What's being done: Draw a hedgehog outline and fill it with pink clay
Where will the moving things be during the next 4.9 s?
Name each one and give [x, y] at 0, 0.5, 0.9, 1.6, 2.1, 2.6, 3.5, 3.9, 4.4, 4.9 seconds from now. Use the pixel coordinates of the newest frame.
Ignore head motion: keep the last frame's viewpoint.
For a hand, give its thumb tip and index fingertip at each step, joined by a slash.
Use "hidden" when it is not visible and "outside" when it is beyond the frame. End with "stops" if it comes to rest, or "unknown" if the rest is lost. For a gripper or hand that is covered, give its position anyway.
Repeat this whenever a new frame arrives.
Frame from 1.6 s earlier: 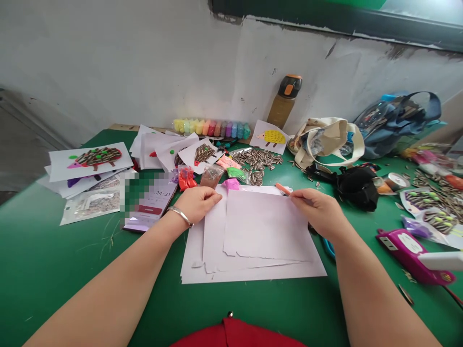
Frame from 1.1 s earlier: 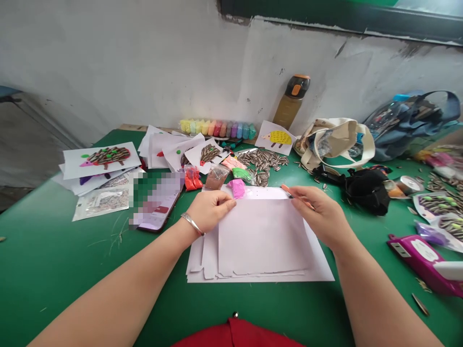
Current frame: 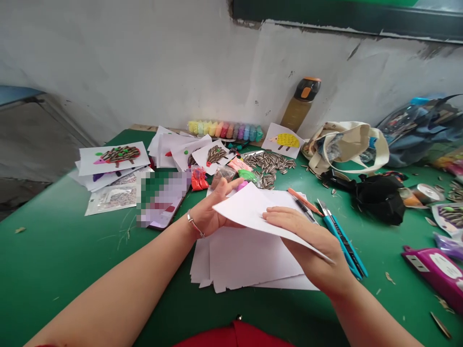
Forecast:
white paper sheet, folded and cut smaller: [264, 212] [293, 198] [274, 190] [265, 185] [261, 194] [262, 196] [263, 198] [264, 199] [261, 196] [262, 191]
left hand: [225, 177]/[248, 181] [245, 201]/[250, 206] [248, 198]/[243, 204] [250, 200]/[234, 172] [249, 202]/[242, 201] [249, 203]/[243, 199] [252, 207]/[246, 200] [254, 213]/[248, 204] [253, 208]/[246, 200] [254, 208]/[247, 203]
right hand: [283, 239]/[267, 223] [300, 212]/[300, 199] [308, 198]/[310, 194] [294, 199]/[286, 194] [287, 203]/[278, 202] [289, 203]/[281, 202] [287, 203]/[282, 203] [289, 203]/[282, 201] [286, 204]/[286, 215] [291, 201]/[289, 214]

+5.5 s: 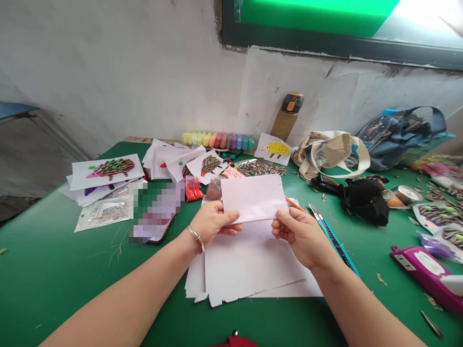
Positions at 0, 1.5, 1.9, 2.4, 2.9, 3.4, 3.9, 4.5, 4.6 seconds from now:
white paper sheet, folded and cut smaller: [254, 199] [254, 199] [251, 195] [261, 197] [261, 198] [254, 195] [259, 202] [252, 223] [255, 227]
blue utility knife: [334, 241] [334, 241] [334, 241] [334, 241] [334, 241] [334, 241] [334, 241] [334, 241] [327, 229]
left hand: [246, 213]/[239, 212] [247, 211]/[241, 216] [247, 216]/[239, 217] [259, 222]/[252, 226] [260, 223]/[253, 226] [254, 217]/[246, 221] [225, 194]/[225, 195] [265, 265]/[267, 260] [265, 265]/[268, 260]
right hand: [278, 210]/[277, 220] [277, 210]/[279, 221] [281, 207]/[279, 216] [257, 222]/[257, 234] [266, 217]/[266, 232] [303, 197]/[302, 205] [281, 209]/[281, 213] [329, 231]/[332, 227] [330, 236]/[335, 231]

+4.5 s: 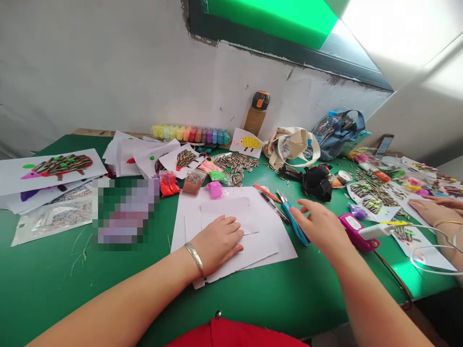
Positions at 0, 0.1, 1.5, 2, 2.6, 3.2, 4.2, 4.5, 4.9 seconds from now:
blue utility knife: [294, 221] [289, 209] [287, 232] [287, 232] [286, 234] [282, 239] [269, 244] [260, 244] [250, 246]
right hand: [291, 210]/[293, 207] [292, 214]/[296, 210] [302, 242]/[288, 229] [301, 241]/[288, 228] [295, 241]/[281, 228] [294, 247]/[279, 232] [282, 255]/[267, 240] [275, 256]/[259, 241] [264, 257]/[249, 243]

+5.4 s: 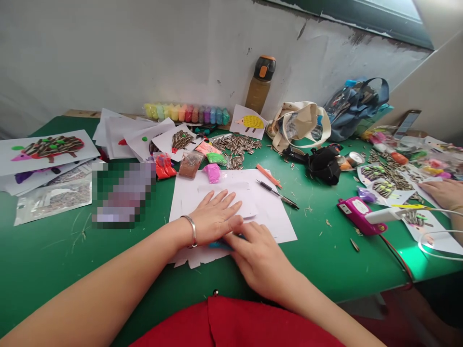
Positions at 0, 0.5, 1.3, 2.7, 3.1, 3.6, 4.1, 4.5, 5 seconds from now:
white paper sheet, folded and cut smaller: [237, 200] [237, 200] [233, 195] [220, 183] [222, 215] [224, 201] [226, 205] [234, 211] [232, 198]
white paper half-sheet: hidden hidden hidden hidden [230, 180] [263, 176] [260, 171] stops
blue utility knife: [217, 245] [289, 246] [302, 197] stops
left hand: [242, 219]/[242, 204] [239, 224]/[241, 205] [234, 223]/[242, 212] [219, 179]/[219, 187] [220, 181]/[217, 193] [225, 189]/[221, 200] [220, 183]/[214, 195] [225, 205]/[234, 197] [236, 235]/[240, 221]
right hand: [237, 250]/[222, 237] [303, 251]/[287, 237] [247, 188]/[239, 186] [244, 181]/[252, 195] [247, 181]/[252, 192] [276, 174]/[277, 179] [236, 193]/[238, 199] [237, 196]/[244, 202] [248, 189]/[247, 193]

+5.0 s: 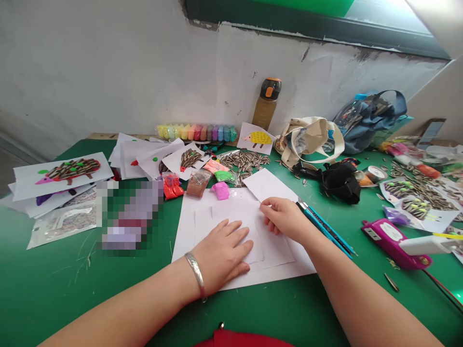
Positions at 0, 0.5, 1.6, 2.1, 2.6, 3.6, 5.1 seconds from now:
white paper sheet, folded and cut smaller: [242, 220] [242, 220] [236, 220] [247, 229] [252, 234] [243, 230] [243, 230]
white paper half-sheet: [268, 186] [268, 186] [270, 185] [282, 174] stops
black pen: [305, 225] [305, 225] [305, 225] [305, 225] [281, 205] [279, 208] [262, 216]
left hand: [248, 265]/[252, 248] [232, 221]/[234, 207] [221, 209]/[214, 192] [227, 213]/[226, 209] [240, 260]/[240, 253] [240, 261]/[241, 235] [234, 255]/[235, 226]
right hand: [260, 210]/[258, 215] [253, 228]/[250, 216] [273, 207]/[272, 202] [299, 181]/[290, 177] [288, 206]/[286, 211] [266, 197]/[263, 196] [268, 213]/[251, 208]

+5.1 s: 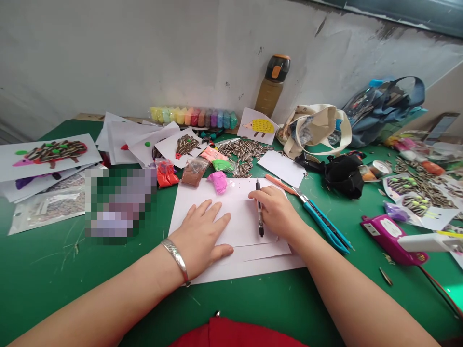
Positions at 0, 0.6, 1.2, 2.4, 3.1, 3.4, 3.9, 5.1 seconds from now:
black pen: [260, 208] [283, 204] [274, 194] [279, 188] [278, 193] [257, 213] [261, 210] [256, 212]
left hand: [229, 246]/[231, 218] [228, 244]/[231, 218] [217, 244]/[221, 218] [217, 244]/[220, 215] [218, 241]/[221, 217] [217, 241]/[221, 218] [218, 241]/[221, 218] [218, 241]/[222, 214]
right hand: [266, 205]/[249, 200] [263, 195]/[250, 187] [267, 185]/[256, 192] [268, 182]/[256, 189] [259, 189]/[252, 194] [237, 215]/[236, 219] [240, 211]/[240, 217] [239, 215]/[236, 219]

